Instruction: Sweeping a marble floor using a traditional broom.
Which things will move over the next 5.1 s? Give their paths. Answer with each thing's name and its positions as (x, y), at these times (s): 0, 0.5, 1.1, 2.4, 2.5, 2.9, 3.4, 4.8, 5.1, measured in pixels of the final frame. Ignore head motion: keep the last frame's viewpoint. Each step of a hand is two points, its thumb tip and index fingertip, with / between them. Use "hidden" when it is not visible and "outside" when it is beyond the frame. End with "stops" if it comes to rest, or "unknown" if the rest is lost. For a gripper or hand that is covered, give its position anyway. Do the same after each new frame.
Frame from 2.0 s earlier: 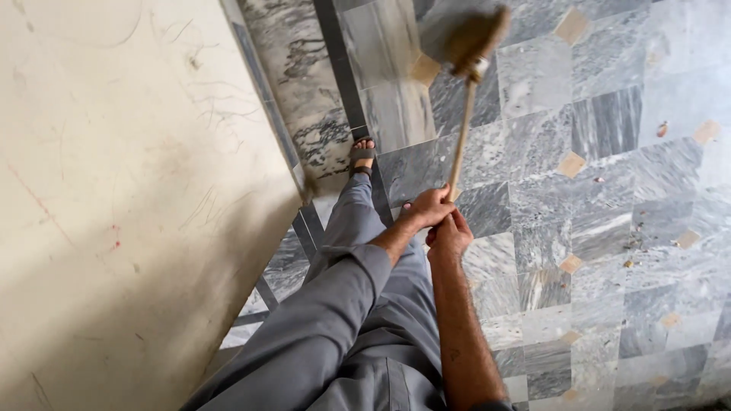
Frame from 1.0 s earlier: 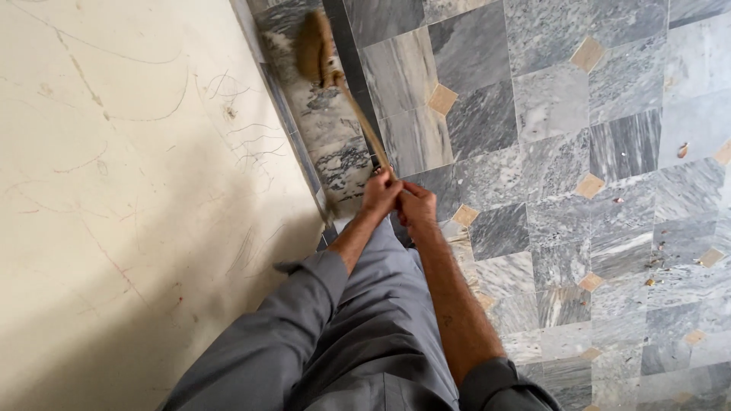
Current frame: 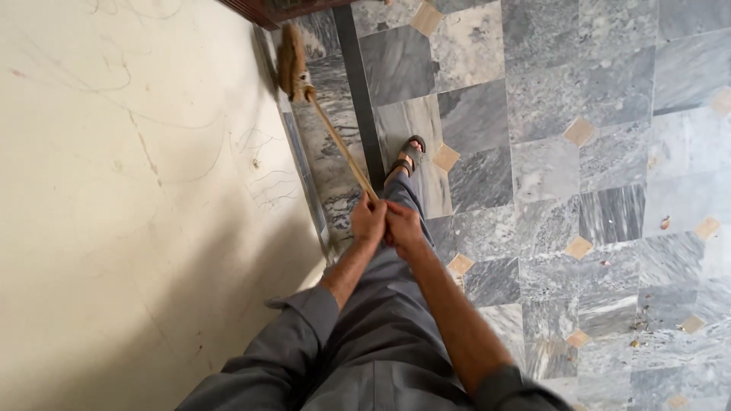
wooden-handled broom: (316, 105) (412, 47) outside outside outside outside outside outside outside
wooden side table draped with prayer mats: (286, 7) (286, 7) (286, 7) (286, 7) (286, 7) (286, 7) (286, 7) outside outside
left hand: (383, 200)/(372, 193) (453, 154)/(441, 155) (526, 81)/(508, 66) outside outside outside outside outside outside
right hand: (384, 210)/(376, 202) (453, 160)/(445, 154) (526, 91)/(518, 84) outside outside outside outside outside outside

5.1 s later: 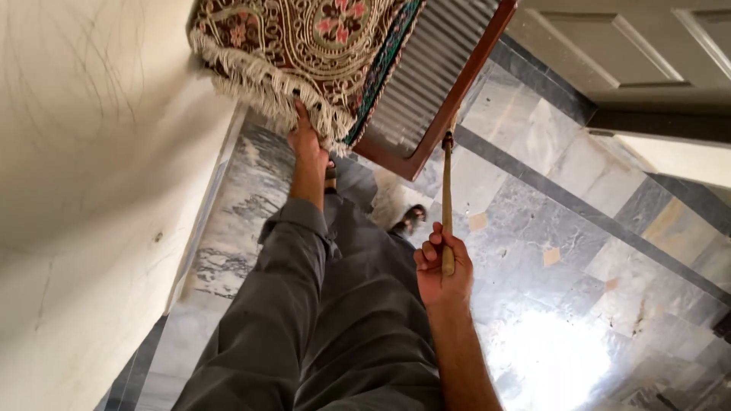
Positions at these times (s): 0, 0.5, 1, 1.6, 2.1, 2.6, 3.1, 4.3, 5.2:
wooden-handled broom: (448, 177) (471, 204) (535, 140) (578, 51) (627, 5) outside outside outside outside
wooden side table draped with prayer mats: (365, 66) (356, 69) (365, 58) (359, 50) (349, 18) stops
left hand: (296, 105)/(294, 126) (296, 93)/(307, 115) (293, 101)/(302, 108) (283, 119)/(293, 133) (328, 144)/(295, 157) (627, 30)/(606, 34) outside outside (681, 2)/outside
right hand: (450, 233)/(438, 226) (474, 267)/(463, 260) (519, 214)/(511, 205) (554, 175)/(550, 164) (646, 156)/(637, 139) (682, 37)/(666, 22) outside outside outside

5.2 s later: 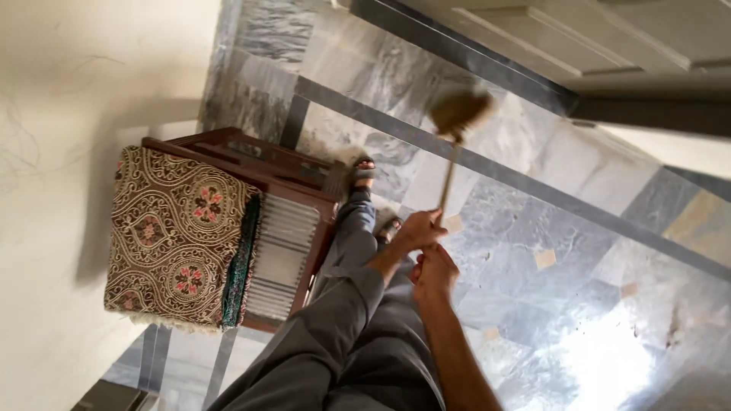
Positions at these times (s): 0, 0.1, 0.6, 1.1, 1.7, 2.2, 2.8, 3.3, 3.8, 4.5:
wooden-handled broom: (453, 158) (478, 186) (342, 141) (442, 213) (367, 182) (433, 253) (446, 369) (357, 380) (327, 335) (330, 307)
wooden side table draped with prayer mats: (228, 234) (228, 234) (228, 234) (228, 234) (228, 234) (228, 234) (228, 234) (228, 234) (237, 240) (248, 241)
left hand: (446, 230)/(443, 213) (455, 253)/(455, 235) (386, 217)/(375, 207) (444, 279)/(437, 275) (401, 248)/(394, 239) (435, 324)/(426, 320) outside/(414, 402) (315, 391)/(323, 378) (186, 321)/(201, 310) (190, 297)/(213, 285)
right hand: (426, 244)/(425, 240) (436, 267)/(435, 261) (391, 245)/(387, 235) (436, 303)/(435, 298) (405, 282)/(401, 267) (429, 350)/(426, 342) outside outside (280, 355)/(282, 352) (287, 342)/(296, 332)

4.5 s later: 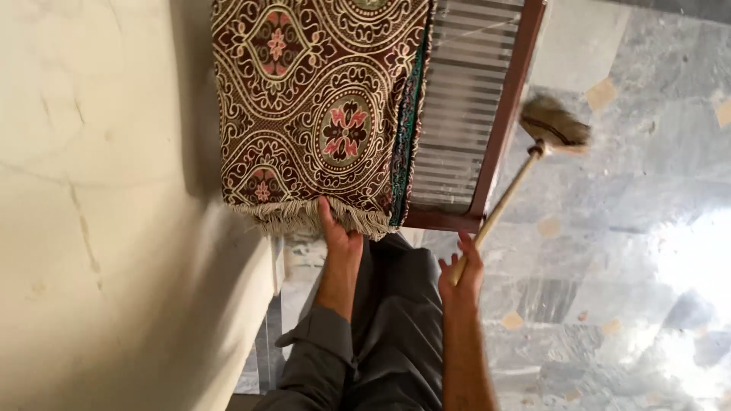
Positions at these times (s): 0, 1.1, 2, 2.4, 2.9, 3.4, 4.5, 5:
wooden-handled broom: (523, 171) (533, 171) (601, 135) (615, 99) outside outside outside outside
wooden side table draped with prayer mats: (375, 114) (370, 123) (374, 62) stops
left hand: (320, 198)/(337, 190) (319, 194)/(341, 184) (521, 254)/(502, 231) (629, 190)/(607, 184) outside/(724, 232) outside/(719, 166) (684, 260)/(672, 256) outside
right hand: (465, 241)/(467, 231) (465, 240)/(466, 227) (568, 280)/(549, 275) (628, 210)/(624, 218) outside outside (724, 285)/(705, 275) outside

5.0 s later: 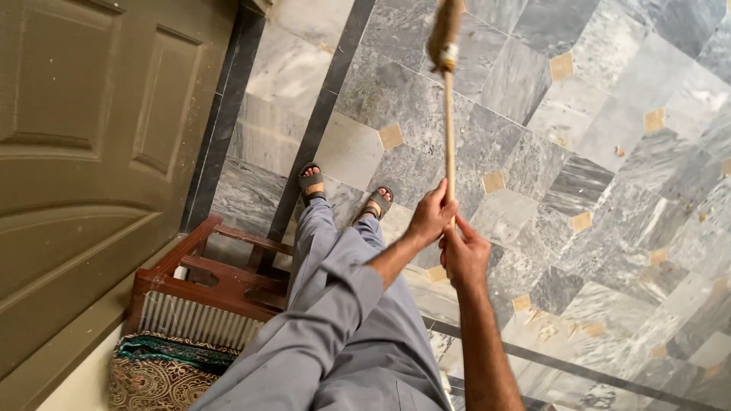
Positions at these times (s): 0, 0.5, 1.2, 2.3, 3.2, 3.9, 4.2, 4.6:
wooden-handled broom: (449, 97) (392, 177) (455, 110) outside outside outside outside outside
left hand: (455, 200)/(446, 180) (437, 244)/(428, 242) (475, 217)/(466, 201) (478, 85)/(475, 59) (547, 3)/outside outside outside outside
right hand: (447, 226)/(452, 213) (440, 260)/(435, 253) (472, 242)/(471, 226) (465, 91)/(470, 88) outside outside outside outside

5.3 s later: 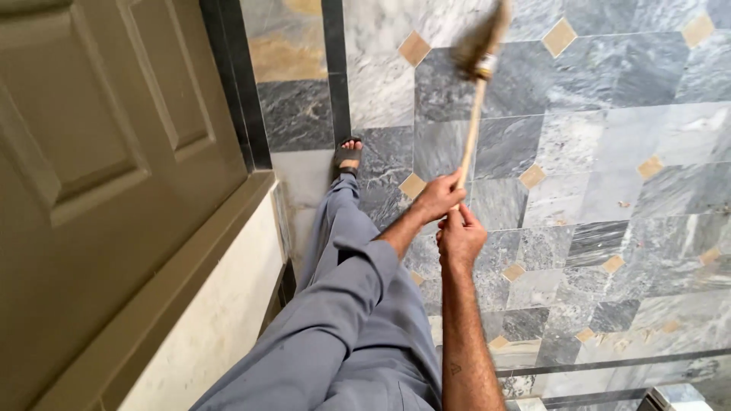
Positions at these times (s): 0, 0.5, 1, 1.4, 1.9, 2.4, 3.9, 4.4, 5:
wooden-handled broom: (477, 100) (383, 4) outside outside outside outside outside outside outside
left hand: (463, 190)/(463, 172) (413, 155)/(396, 123) (464, 75)/(457, 71) (622, 6)/outside outside outside outside outside outside
right hand: (453, 208)/(453, 200) (408, 186)/(411, 168) (464, 96)/(460, 90) (626, 1)/outside outside outside outside outside outside

